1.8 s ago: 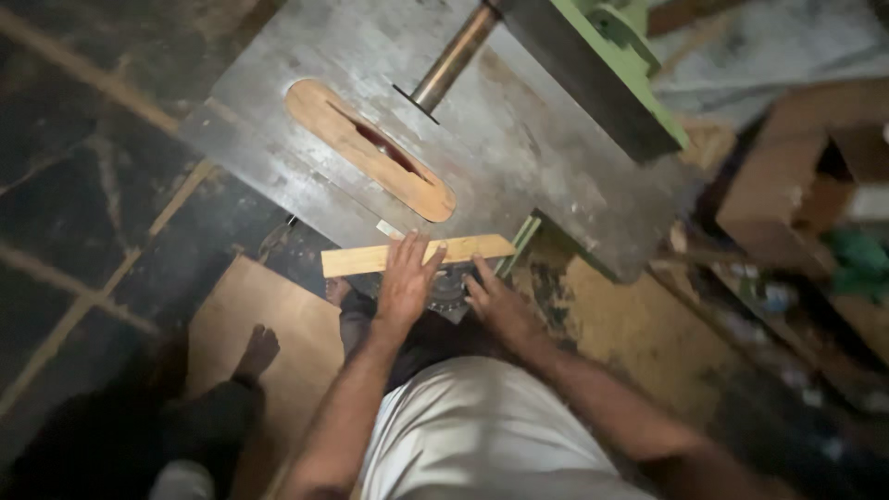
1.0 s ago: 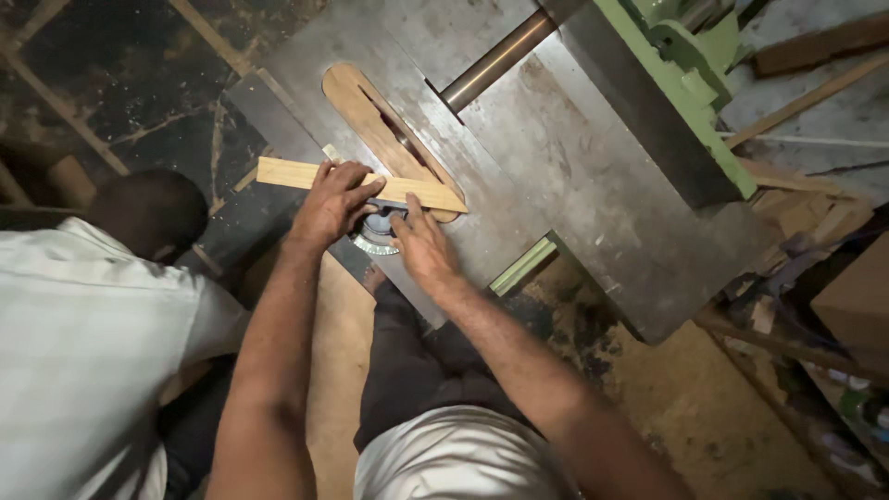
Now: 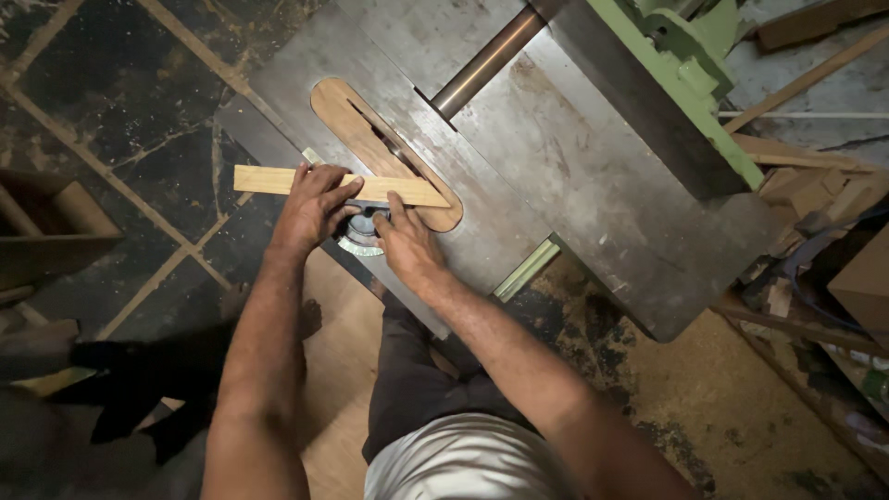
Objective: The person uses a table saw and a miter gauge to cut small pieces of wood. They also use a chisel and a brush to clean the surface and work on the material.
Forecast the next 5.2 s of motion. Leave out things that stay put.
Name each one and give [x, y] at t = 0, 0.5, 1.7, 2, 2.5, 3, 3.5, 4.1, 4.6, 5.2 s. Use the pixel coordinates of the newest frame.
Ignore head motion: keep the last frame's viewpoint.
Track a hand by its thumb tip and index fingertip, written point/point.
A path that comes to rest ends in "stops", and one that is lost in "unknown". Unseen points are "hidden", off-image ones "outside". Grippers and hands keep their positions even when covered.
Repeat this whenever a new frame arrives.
light wooden strip with mitered end: [340, 186] [336, 181] [354, 199] [353, 197] [352, 194] [350, 194] [349, 193] [351, 189] [343, 189] [340, 185]
right hand: [378, 247]/[375, 218] [372, 241]/[372, 213] [390, 258]/[391, 231] [389, 256]/[389, 229] [389, 254]/[391, 228] [387, 253]/[388, 225] [386, 253]/[387, 225] [384, 247]/[383, 222] [382, 249]/[382, 221] [378, 244]/[378, 217]

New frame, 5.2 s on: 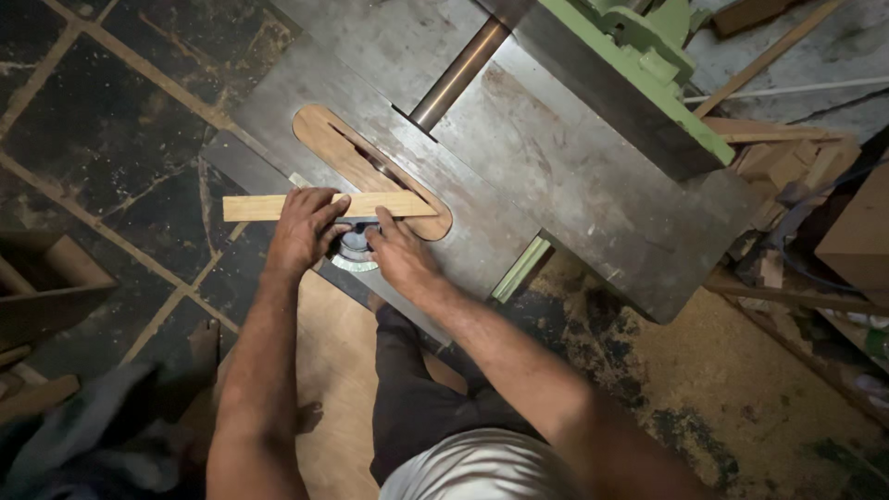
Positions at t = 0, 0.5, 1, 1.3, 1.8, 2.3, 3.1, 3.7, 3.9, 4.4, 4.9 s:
light wooden strip with mitered end: [328, 207] [324, 202] [330, 206] [346, 220] [342, 217] [339, 218] [339, 215] [343, 217] [338, 214] [331, 206] [322, 200]
metal miter gauge with black knob: [354, 244] [350, 239] [357, 244] [372, 256] [375, 253] [372, 255] [368, 251] [368, 252] [363, 250] [357, 243] [346, 238]
left hand: [348, 229]/[345, 199] [343, 225]/[342, 195] [351, 229]/[349, 200] [367, 244]/[367, 213] [364, 241]/[363, 210] [359, 242]/[359, 212] [358, 237]/[357, 209] [362, 240]/[361, 210] [355, 238]/[357, 207] [345, 229]/[350, 199] [339, 223]/[340, 194]
right hand: [371, 259]/[368, 233] [365, 254]/[363, 228] [377, 258]/[375, 236] [391, 273]/[387, 245] [428, 248]/[426, 233] [443, 231]/[446, 218] [393, 275]/[395, 250] [400, 262]/[378, 227] [393, 259]/[374, 223] [380, 257]/[364, 216] [370, 251]/[354, 207]

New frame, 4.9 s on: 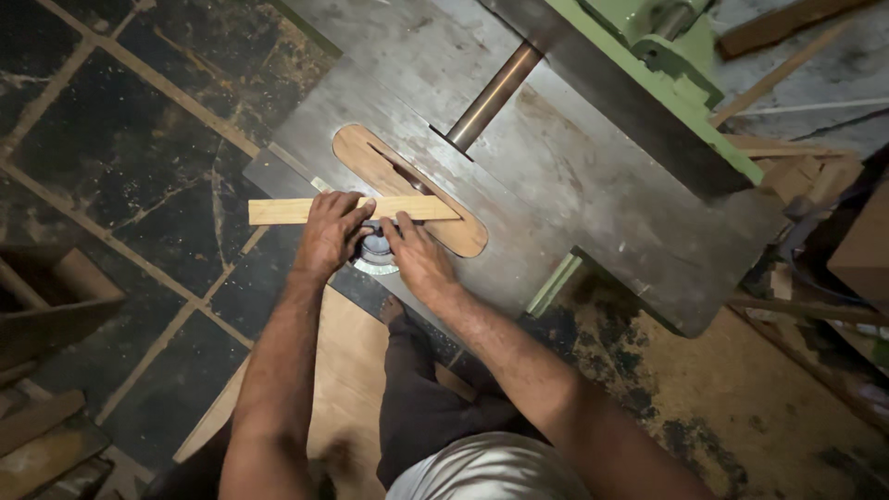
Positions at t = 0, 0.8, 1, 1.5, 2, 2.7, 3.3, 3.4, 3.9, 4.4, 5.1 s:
light wooden strip with mitered end: [353, 210] [328, 193] [337, 199] [378, 234] [379, 240] [380, 239] [373, 239] [371, 241] [365, 234] [358, 234] [354, 230]
metal miter gauge with black knob: [375, 247] [354, 229] [363, 236] [402, 269] [406, 275] [407, 276] [391, 276] [389, 278] [381, 271] [375, 269] [371, 267]
left hand: [368, 233]/[371, 205] [345, 215]/[348, 185] [355, 223]/[358, 192] [394, 255]/[398, 227] [394, 264]/[397, 235] [392, 263]/[397, 233] [391, 261]/[388, 222] [388, 262]/[387, 224] [380, 255]/[379, 218] [372, 255]/[372, 217] [363, 252]/[367, 213]
right hand: [397, 260]/[383, 218] [376, 245]/[360, 203] [386, 251]/[372, 208] [420, 285]/[410, 243] [475, 259]/[482, 238] [479, 253]/[484, 241] [409, 281]/[397, 247] [411, 281]/[397, 248] [401, 277]/[389, 243] [395, 274]/[383, 241] [391, 270]/[378, 238]

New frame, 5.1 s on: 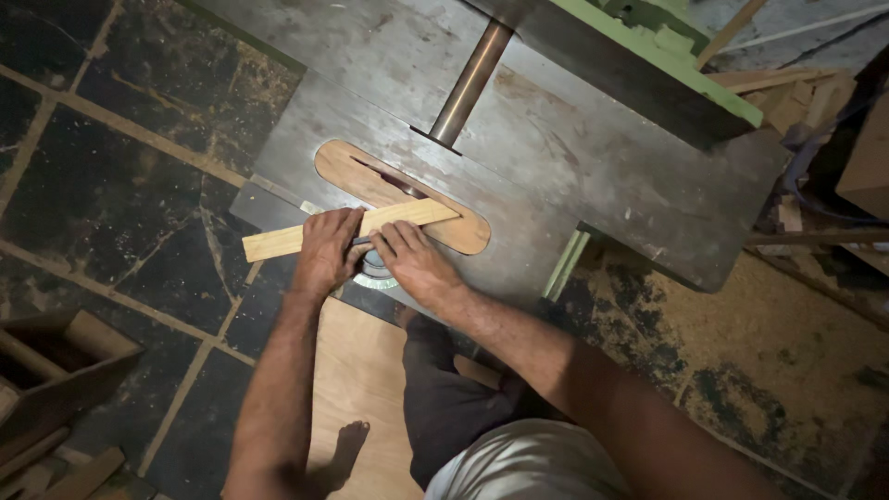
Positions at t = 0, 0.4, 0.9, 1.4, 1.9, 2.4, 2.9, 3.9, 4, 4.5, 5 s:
light wooden strip with mitered end: [350, 228] [343, 229] [333, 226] [366, 246] [405, 271] [412, 277] [422, 283] [415, 284] [414, 283] [427, 283] [427, 283]
metal miter gauge with black knob: [375, 262] [369, 263] [359, 259] [391, 280] [431, 304] [444, 309] [450, 310] [482, 332] [499, 344] [573, 401] [582, 396]
left hand: [365, 249]/[360, 208] [362, 246]/[354, 208] [350, 244]/[343, 205] [389, 263]/[378, 228] [424, 288]/[418, 254] [433, 297]/[426, 261] [442, 303]/[434, 265] [394, 301]/[389, 268] [393, 301]/[387, 266] [477, 353]/[463, 352] [562, 369]/[576, 361]
right hand: [396, 262]/[377, 232] [389, 261]/[370, 231] [377, 257]/[359, 227] [416, 284]/[395, 251] [452, 305]/[431, 275] [453, 321]/[465, 291] [458, 314]/[474, 308] [498, 337]/[510, 333] [517, 349]/[531, 346] [593, 406]/[604, 398] [613, 399]/[626, 394]

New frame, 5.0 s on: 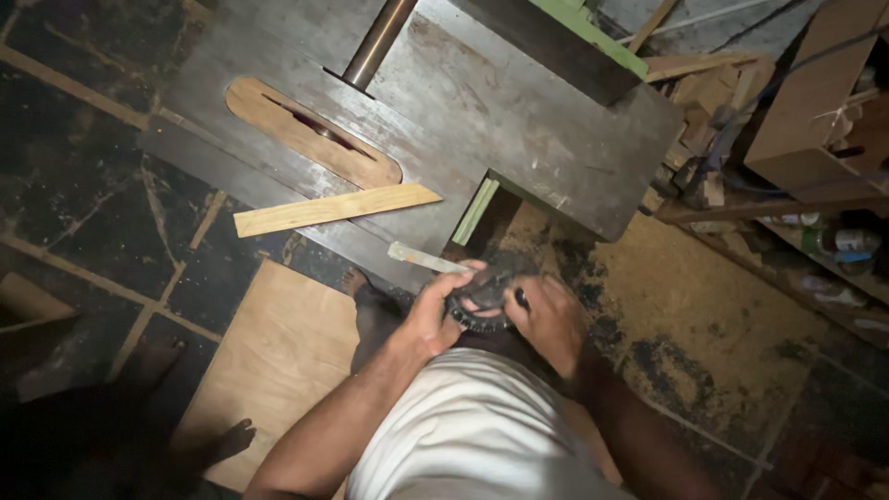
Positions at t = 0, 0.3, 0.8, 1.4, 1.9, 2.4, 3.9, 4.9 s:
metal miter gauge with black knob: [482, 299] [482, 276] [483, 276] [478, 277] [464, 272] [466, 275] [456, 271] [463, 290]
left hand: [463, 275]/[479, 269] [462, 256]/[474, 251] [458, 255]/[474, 252] [451, 255]/[469, 250] [435, 255]/[455, 251] [436, 254]/[457, 250] [426, 256]/[442, 245] [427, 269]/[448, 264]
right hand: [509, 298]/[519, 291] [507, 251]/[517, 258] [505, 256]/[519, 265] [497, 267]/[514, 266] [484, 256]/[501, 263] [485, 264]/[506, 265] [467, 258]/[487, 255] [517, 264]/[505, 250]

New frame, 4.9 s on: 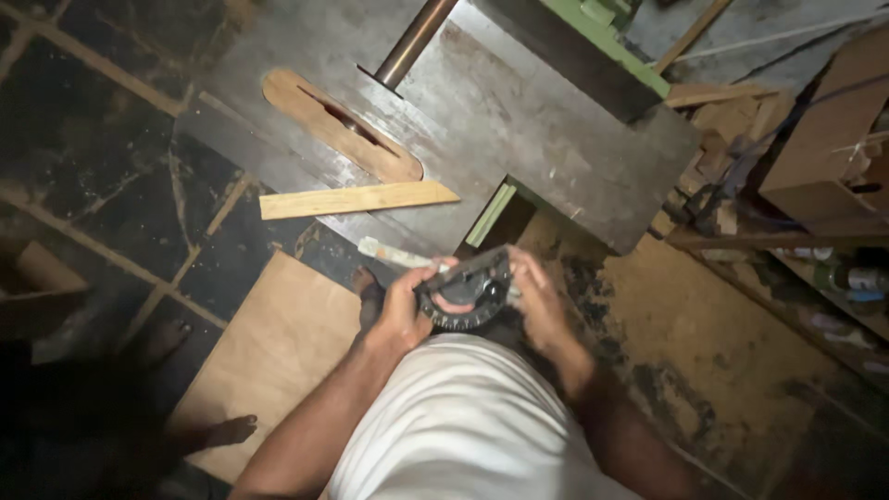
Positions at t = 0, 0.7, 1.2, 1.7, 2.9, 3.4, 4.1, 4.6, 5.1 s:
metal miter gauge with black knob: [465, 292] [465, 298] [469, 300] [465, 294] [458, 295] [474, 292] [560, 299] [582, 317] [592, 315]
left hand: [431, 268]/[452, 264] [435, 273]/[457, 270] [441, 277]/[460, 273] [435, 276]/[453, 268] [431, 277]/[449, 271] [464, 262]/[475, 271] [563, 304]/[551, 303] [585, 329]/[569, 326] [601, 328]/[586, 326]
right hand: [521, 269]/[510, 254] [503, 270]/[493, 279] [506, 272]/[496, 283] [516, 276]/[509, 266] [486, 315]/[486, 290] [514, 300]/[515, 295] [529, 317]/[530, 323] [522, 324]/[524, 331] [505, 314]/[507, 323]

